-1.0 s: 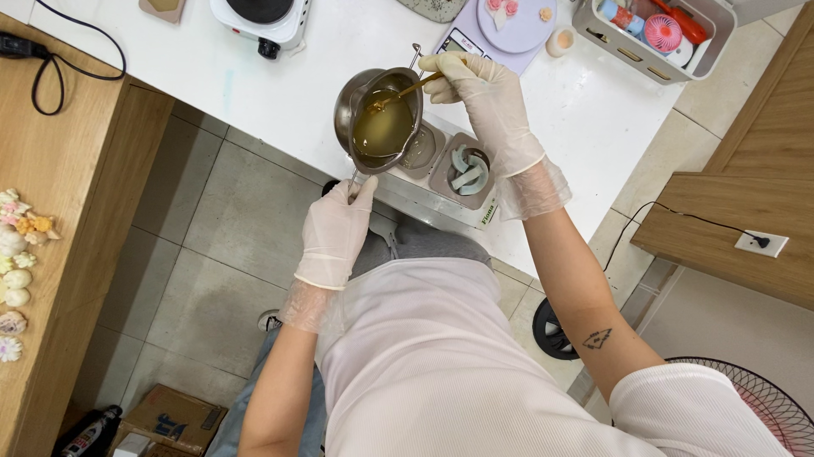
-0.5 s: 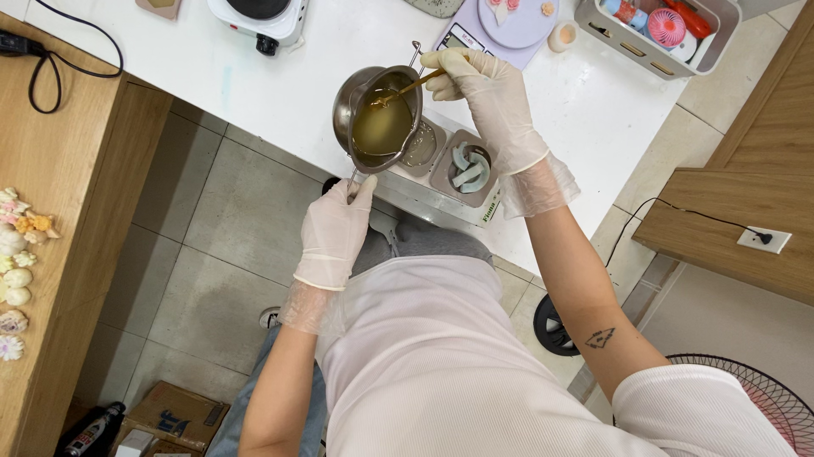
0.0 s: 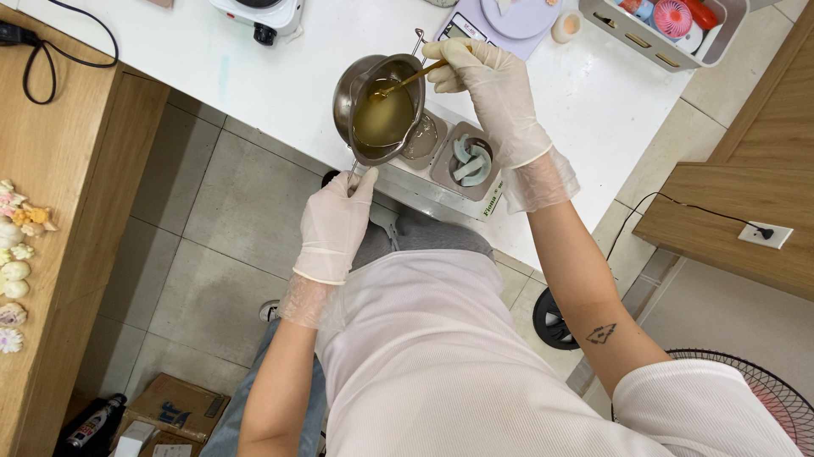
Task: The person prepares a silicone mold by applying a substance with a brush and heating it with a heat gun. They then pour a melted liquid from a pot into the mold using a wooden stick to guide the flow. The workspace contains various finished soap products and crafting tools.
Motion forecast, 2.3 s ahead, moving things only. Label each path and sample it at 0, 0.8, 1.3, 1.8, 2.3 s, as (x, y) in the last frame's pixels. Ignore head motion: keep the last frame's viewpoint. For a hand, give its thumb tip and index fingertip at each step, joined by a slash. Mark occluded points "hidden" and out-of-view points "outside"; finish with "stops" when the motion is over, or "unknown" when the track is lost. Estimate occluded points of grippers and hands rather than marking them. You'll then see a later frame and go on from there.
stainless steel melting pot: (379, 108) (379, 103) (377, 99) (368, 98) outside
gold stirring spoon: (410, 79) (411, 75) (409, 74) (405, 90) outside
left hand: (373, 174)/(362, 193) (373, 171)/(362, 189) (374, 167)/(365, 191) (367, 163)/(362, 195) (279, 50)/(288, 92)
right hand: (449, 44)/(428, 52) (450, 41)/(428, 47) (449, 36)/(428, 44) (445, 48)/(440, 39) (577, 89)/(558, 63)

